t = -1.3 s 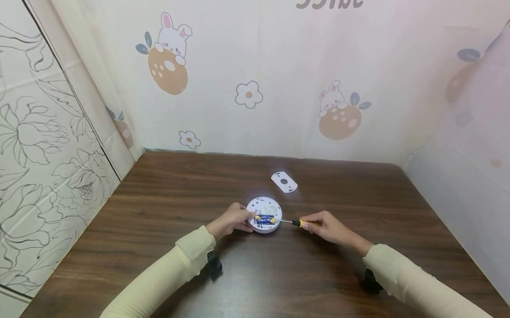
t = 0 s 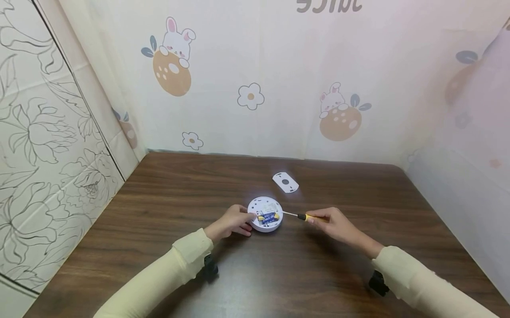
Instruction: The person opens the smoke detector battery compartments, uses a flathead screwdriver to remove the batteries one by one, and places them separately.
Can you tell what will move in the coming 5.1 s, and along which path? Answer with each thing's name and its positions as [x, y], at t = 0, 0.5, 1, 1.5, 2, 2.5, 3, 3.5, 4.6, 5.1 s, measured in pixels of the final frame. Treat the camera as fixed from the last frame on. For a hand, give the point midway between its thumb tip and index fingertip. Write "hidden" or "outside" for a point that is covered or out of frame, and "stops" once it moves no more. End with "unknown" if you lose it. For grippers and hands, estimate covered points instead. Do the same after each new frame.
yellow-handled screwdriver: [303, 217] [302, 213] [304, 213] [303, 214] [305, 214] [301, 214] [296, 209] [289, 205] [294, 208] [295, 210]
blue and yellow battery: [270, 219] [271, 217] [273, 215] [272, 212] [271, 209] [267, 207] stops
right hand: [314, 221] [315, 218] [317, 218] [317, 218] [318, 218] [312, 218] [307, 212] [303, 204] [305, 210] [308, 212]

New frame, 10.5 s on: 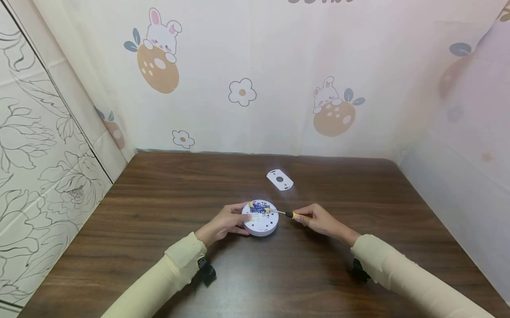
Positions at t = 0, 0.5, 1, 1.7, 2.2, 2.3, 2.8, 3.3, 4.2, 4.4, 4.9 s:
yellow-handled screwdriver: [290, 215] [291, 214] [293, 213] [298, 215] [304, 207] [305, 206] stops
right hand: [301, 218] [301, 219] [303, 218] [309, 218] [316, 209] [317, 208] [324, 204] [324, 202] [324, 202] [324, 201] [306, 194]

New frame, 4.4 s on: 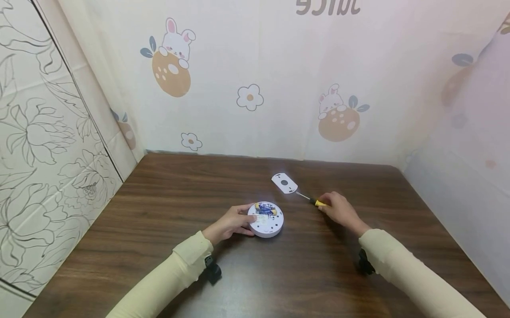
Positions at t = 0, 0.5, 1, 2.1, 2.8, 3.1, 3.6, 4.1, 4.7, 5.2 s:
blue and yellow battery: [268, 212] [268, 212] [268, 212] [265, 211] [268, 208] [268, 200] [265, 185] [258, 180] stops
right hand: [328, 204] [310, 197] [282, 208] [277, 213] [279, 208] [278, 200] [275, 186] [269, 179] stops

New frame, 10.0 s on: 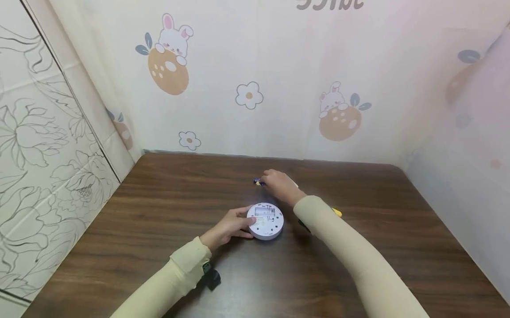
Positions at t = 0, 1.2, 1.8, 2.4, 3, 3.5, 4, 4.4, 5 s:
white mounting plate: [294, 184] [294, 184] [294, 184] [294, 184] [286, 182] [286, 181] [292, 172] [287, 182] [275, 198]
left hand: [263, 215] [263, 213] [263, 214] [264, 214] [260, 215] [257, 219] stops
right hand: [270, 185] [268, 184] [271, 181] [294, 176] [297, 183] [298, 179] [303, 171] [298, 179] [284, 193]

